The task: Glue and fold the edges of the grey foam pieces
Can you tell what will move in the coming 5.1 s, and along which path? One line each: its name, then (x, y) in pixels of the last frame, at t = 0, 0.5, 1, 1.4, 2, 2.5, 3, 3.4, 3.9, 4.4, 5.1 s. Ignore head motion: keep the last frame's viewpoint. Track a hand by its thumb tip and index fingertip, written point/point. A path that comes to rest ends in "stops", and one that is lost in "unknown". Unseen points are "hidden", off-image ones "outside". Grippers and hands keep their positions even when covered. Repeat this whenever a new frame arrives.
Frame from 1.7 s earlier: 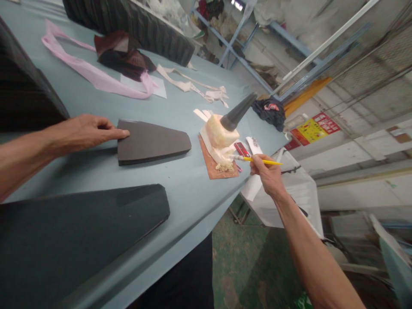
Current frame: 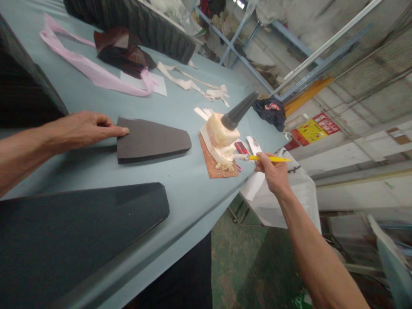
yellow-handled glue brush: (260, 158) (253, 153) (250, 150) (259, 153) (259, 154) (258, 160) (259, 158) (257, 162) (259, 161) (255, 165) (258, 166)
right hand: (258, 151)/(256, 156) (246, 147)/(246, 155) (242, 144)/(243, 154) (254, 143)/(255, 155) (254, 145)/(255, 155) (254, 152)/(254, 159) (257, 153)/(255, 155) (256, 159)/(252, 159) (258, 157)/(254, 156) (255, 161)/(249, 164) (259, 160)/(255, 166)

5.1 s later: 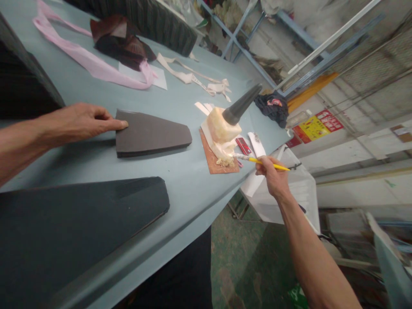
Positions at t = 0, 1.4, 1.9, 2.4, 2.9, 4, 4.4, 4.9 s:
yellow-handled glue brush: (259, 161) (259, 163) (259, 162) (266, 163) (238, 140) (146, 86) (134, 84) (141, 87)
right hand: (261, 156)/(256, 162) (254, 165)/(253, 162) (253, 162)/(252, 162) (265, 159)/(263, 161) (242, 130)/(235, 139) (127, 69)/(143, 94) (112, 67)/(135, 95) (120, 71)/(144, 99)

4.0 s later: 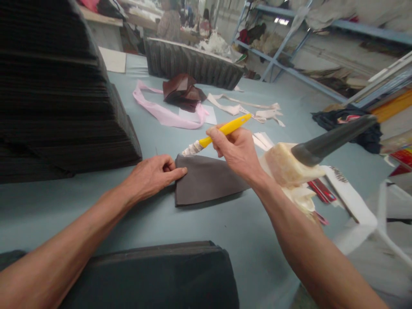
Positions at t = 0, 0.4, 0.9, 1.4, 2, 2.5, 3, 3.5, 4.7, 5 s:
yellow-handled glue brush: (216, 136) (205, 135) (211, 136) (230, 139) (247, 144) (268, 149) (276, 146) (207, 136) (255, 147) (279, 151)
right hand: (205, 125)/(209, 140) (192, 126)/(201, 142) (197, 128)/(208, 145) (217, 132)/(223, 145) (237, 140)/(241, 152) (256, 143)/(263, 157) (264, 137)/(264, 152) (191, 123)/(199, 137) (244, 141)/(248, 155) (266, 146)/(272, 161)

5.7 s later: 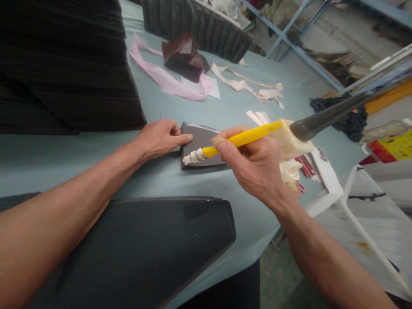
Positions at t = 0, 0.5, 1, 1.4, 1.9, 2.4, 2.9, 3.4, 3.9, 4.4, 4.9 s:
yellow-handled glue brush: (230, 143) (228, 148) (249, 147) (273, 148) (291, 144) (254, 149) (226, 149) (254, 147) (274, 144) (288, 139) (291, 150)
right hand: (208, 139)/(211, 151) (206, 147)/(210, 154) (233, 142)/(234, 152) (258, 141)/(259, 152) (276, 138)/(279, 148) (232, 141)/(235, 154) (206, 143)/(213, 152) (239, 140)/(241, 150) (261, 135)/(266, 151) (279, 132)/(281, 146) (289, 138)/(282, 147)

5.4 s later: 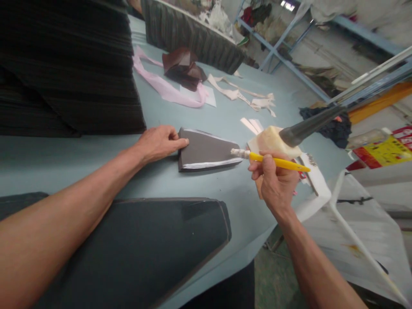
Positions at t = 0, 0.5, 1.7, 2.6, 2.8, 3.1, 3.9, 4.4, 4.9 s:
yellow-handled glue brush: (269, 160) (263, 156) (283, 180) (303, 215) (301, 217) (295, 218) (290, 217) (302, 230) (297, 245)
tapered grey foam piece: (207, 149) (207, 149) (211, 150) (209, 146) (211, 139) (211, 145) (211, 141) (205, 119) outside
left hand: (188, 142)/(175, 147) (186, 142)/(175, 146) (199, 166)/(190, 151) (191, 160)/(186, 152) (187, 154)/(188, 151) (191, 156)/(191, 151) (189, 152)/(191, 149) (173, 121)/(178, 113) outside
right hand: (266, 155)/(259, 155) (250, 152)/(245, 149) (259, 181)/(261, 175) (278, 212)/(277, 206) (277, 214)/(276, 209) (272, 213)/(270, 209) (270, 215)/(268, 215) (281, 225)/(276, 227) (276, 252)/(271, 237)

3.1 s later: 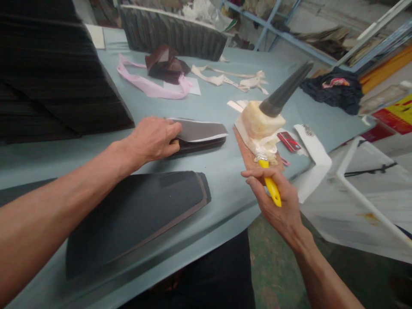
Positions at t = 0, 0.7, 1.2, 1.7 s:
yellow-handled glue brush: (268, 179) (264, 179) (273, 188) (267, 200)
tapered grey foam piece: (195, 130) (195, 127) (179, 105) outside
left hand: (174, 141)/(175, 138) (173, 138)/(175, 136) (147, 110)/(147, 102) (8, 36)/outside
right hand: (248, 178)/(248, 176) (246, 180)/(247, 181) (252, 185)/(253, 190) (246, 207)/(249, 199)

